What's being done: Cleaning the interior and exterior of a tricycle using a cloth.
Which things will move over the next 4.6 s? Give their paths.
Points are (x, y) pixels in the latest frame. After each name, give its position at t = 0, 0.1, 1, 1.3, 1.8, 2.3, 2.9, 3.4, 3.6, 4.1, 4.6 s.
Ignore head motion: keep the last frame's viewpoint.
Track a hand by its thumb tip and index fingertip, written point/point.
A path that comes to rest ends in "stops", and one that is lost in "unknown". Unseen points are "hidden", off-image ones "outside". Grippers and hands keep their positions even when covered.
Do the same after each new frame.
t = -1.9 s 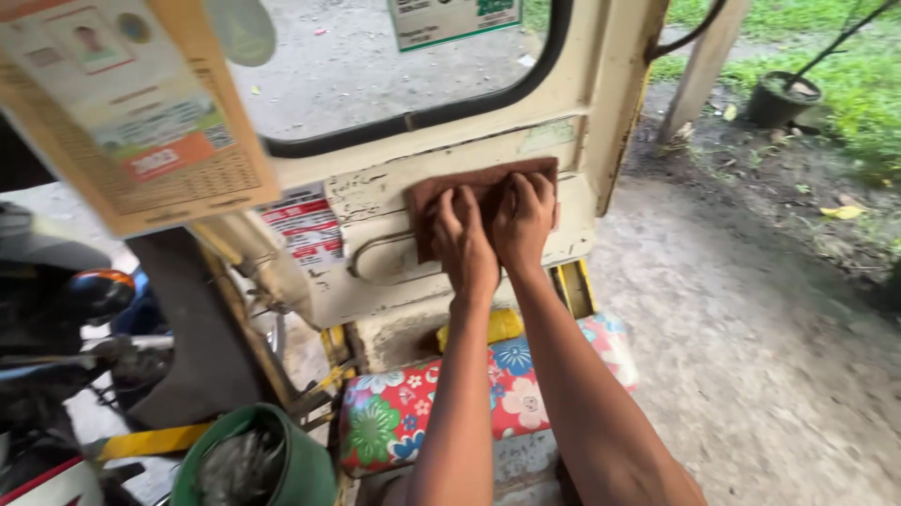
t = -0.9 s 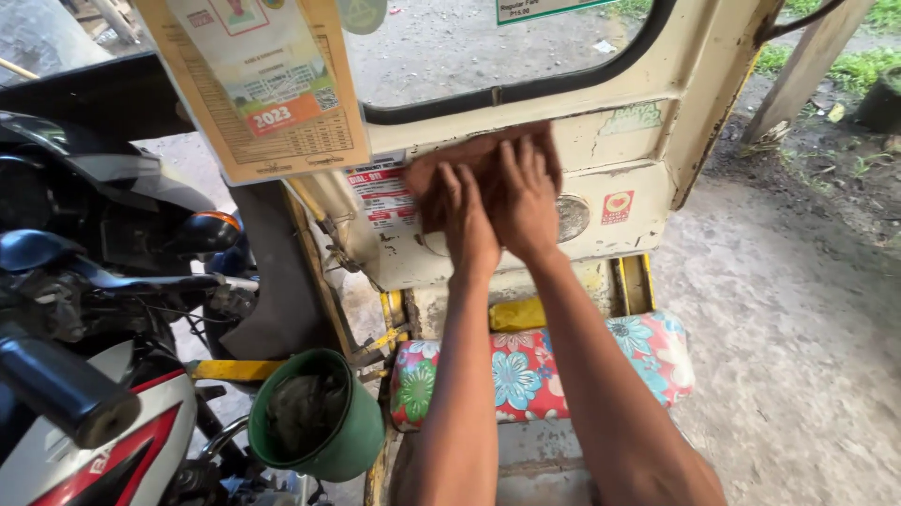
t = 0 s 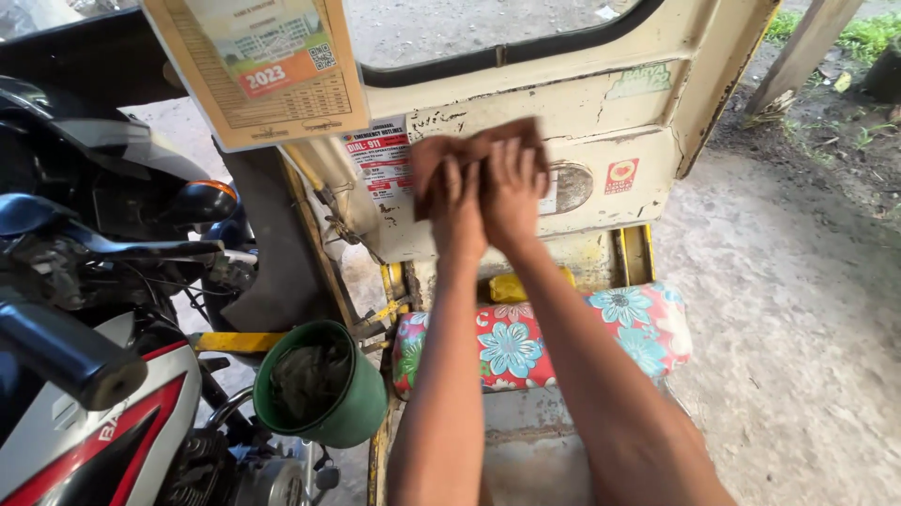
brown cleaning cloth: (476, 157) (461, 164) (525, 160) (466, 174) (616, 155) (531, 135) (618, 84) (431, 113) (466, 110) (608, 94) (422, 123)
left hand: (477, 196)/(476, 159) (461, 206)/(458, 166) (522, 199)/(522, 168) (472, 205)/(464, 176) (608, 190)/(606, 155) (529, 176)/(524, 134) (599, 146)/(593, 83) (435, 138)/(407, 104) (475, 137)/(443, 96) (584, 160)/(582, 80) (421, 163)/(394, 111)
right hand: (488, 177)/(507, 139) (469, 187)/(481, 148) (535, 177)/(535, 155) (482, 189)/(481, 167) (620, 168)/(647, 140) (546, 136)/(553, 125) (627, 88)/(656, 49) (456, 127)/(448, 86) (488, 124)/(485, 81) (631, 114)/(643, 63) (447, 148)/(446, 97)

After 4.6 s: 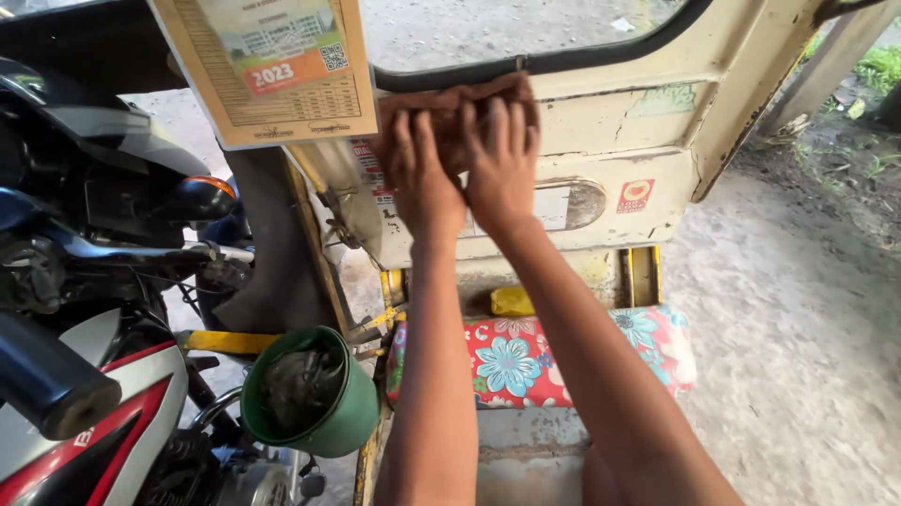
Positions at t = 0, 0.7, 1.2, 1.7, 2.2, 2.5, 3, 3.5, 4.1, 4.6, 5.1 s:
brown cleaning cloth: (453, 124) (650, 110) (490, 124) (532, 117) (633, 104) (502, 118) (502, 116) (675, 99) (643, 91) (637, 113) (649, 101)
left hand: (449, 162)/(428, 111) (615, 171)/(625, 96) (479, 171)/(465, 110) (525, 164)/(509, 102) (593, 167)/(604, 94) (487, 165)/(477, 104) (502, 152)/(480, 102) (630, 160)/(646, 83) (608, 153)/(614, 79) (597, 114)/(596, 51) (601, 86)/(599, 76)
right hand: (475, 149)/(479, 100) (677, 140)/(691, 80) (520, 144)/(523, 98) (563, 146)/(561, 93) (643, 138)/(663, 79) (523, 140)/(534, 92) (536, 149)/(529, 94) (682, 146)/(714, 74) (637, 104)/(682, 39) (696, 87)/(704, 72) (715, 58)/(721, 46)

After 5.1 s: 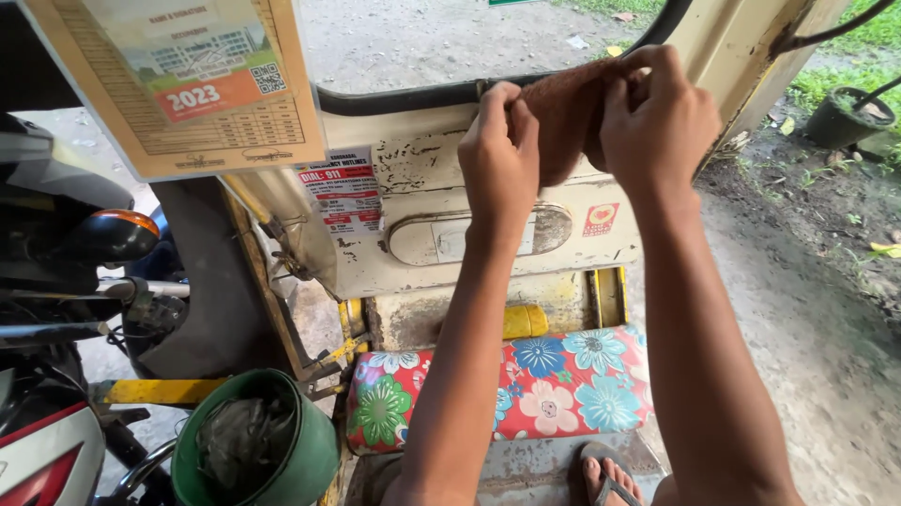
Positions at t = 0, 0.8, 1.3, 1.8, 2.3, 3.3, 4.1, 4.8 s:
brown cleaning cloth: (569, 118) (463, 65) (484, 76) (542, 64) (506, 99) (563, 133) (471, 133) (534, 183)
left hand: (522, 103)/(519, 93) (455, 120)/(416, 60) (491, 122)/(453, 61) (519, 130)/(506, 55) (455, 127)/(427, 67) (512, 152)/(495, 105) (457, 162)/(420, 113) (520, 200)/(491, 160)
right hand: (628, 77)/(632, 67) (468, 109)/(488, 48) (489, 128)/(506, 64) (534, 110)/(568, 49) (566, 96)/(608, 26) (606, 152)/(623, 106) (518, 160)/(519, 115) (561, 203)/(581, 164)

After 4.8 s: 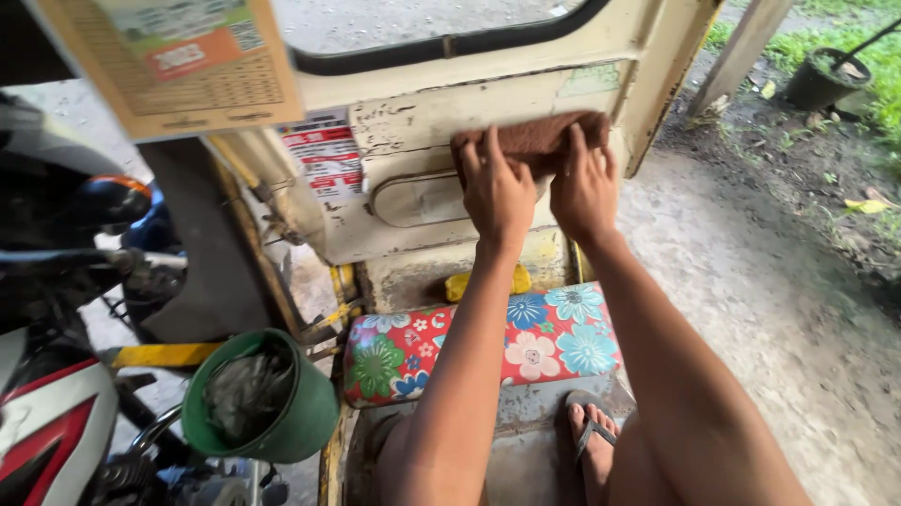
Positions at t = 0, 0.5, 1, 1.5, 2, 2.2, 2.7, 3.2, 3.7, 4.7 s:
brown cleaning cloth: (532, 145) (438, 155) (557, 145) (421, 162) (530, 205) (540, 197) (425, 201) (552, 182) (440, 203) (435, 218)
left hand: (518, 162)/(488, 121) (441, 180)/(398, 142) (549, 186)/(532, 129) (410, 196)/(382, 159) (496, 191)/(488, 182) (509, 187)/(503, 179) (395, 195)/(387, 186) (527, 168)/(518, 158) (417, 183)/(407, 175) (417, 206)/(415, 201)
right hand: (559, 165)/(578, 124) (461, 176)/(480, 133) (561, 180)/(580, 127) (459, 190)/(449, 142) (552, 194)/(550, 183) (565, 186)/(572, 175) (453, 187)/(453, 175) (582, 167)/(585, 155) (457, 188)/(465, 176) (444, 206)/(454, 201)

